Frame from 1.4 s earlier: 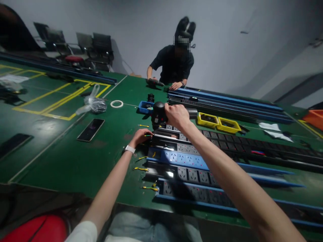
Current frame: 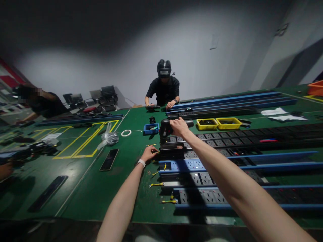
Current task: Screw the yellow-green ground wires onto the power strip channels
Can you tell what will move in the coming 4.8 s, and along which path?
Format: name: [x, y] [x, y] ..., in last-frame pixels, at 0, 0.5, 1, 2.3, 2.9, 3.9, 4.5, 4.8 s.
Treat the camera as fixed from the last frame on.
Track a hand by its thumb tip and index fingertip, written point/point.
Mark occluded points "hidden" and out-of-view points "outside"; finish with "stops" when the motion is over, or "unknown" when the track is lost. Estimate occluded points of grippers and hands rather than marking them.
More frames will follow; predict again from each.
black cordless drill: [166, 129] [163, 128] [159, 129] stops
right hand: [169, 131]/[171, 124] [170, 130]/[168, 123] [166, 128]/[162, 123] stops

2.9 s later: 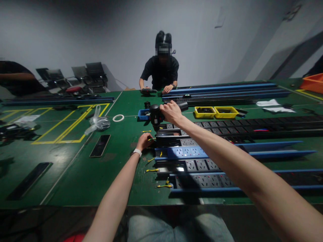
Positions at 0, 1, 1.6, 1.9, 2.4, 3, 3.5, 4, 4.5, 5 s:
right hand: [165, 113]/[162, 109] [164, 113]/[161, 109] [164, 112]/[161, 109] [164, 112]/[161, 109] [165, 114]/[162, 109] [165, 113]/[162, 109] [165, 114]/[162, 110] [162, 119]/[164, 112] [165, 117]/[158, 109] [165, 116]/[159, 109]

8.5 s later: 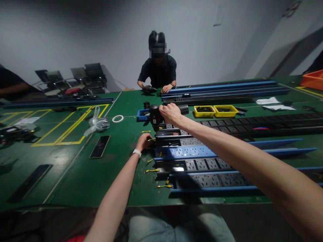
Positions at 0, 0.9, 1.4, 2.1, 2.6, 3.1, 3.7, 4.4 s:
right hand: [166, 117]/[162, 110] [166, 122]/[164, 116] unknown

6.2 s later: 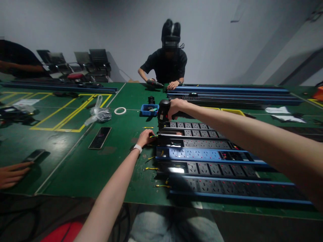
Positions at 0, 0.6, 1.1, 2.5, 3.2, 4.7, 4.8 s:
right hand: [168, 115]/[171, 108] [174, 113]/[172, 107] stops

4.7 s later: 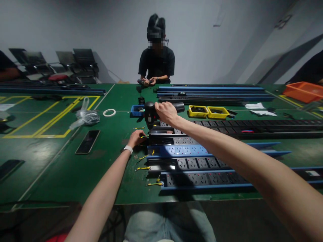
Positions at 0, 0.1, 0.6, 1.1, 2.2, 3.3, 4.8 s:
right hand: [160, 112]/[158, 108] [160, 111]/[158, 108] [160, 111]/[157, 108] [158, 112]/[154, 108] [155, 118]/[155, 108] [161, 119]/[158, 107] [160, 119]/[160, 110]

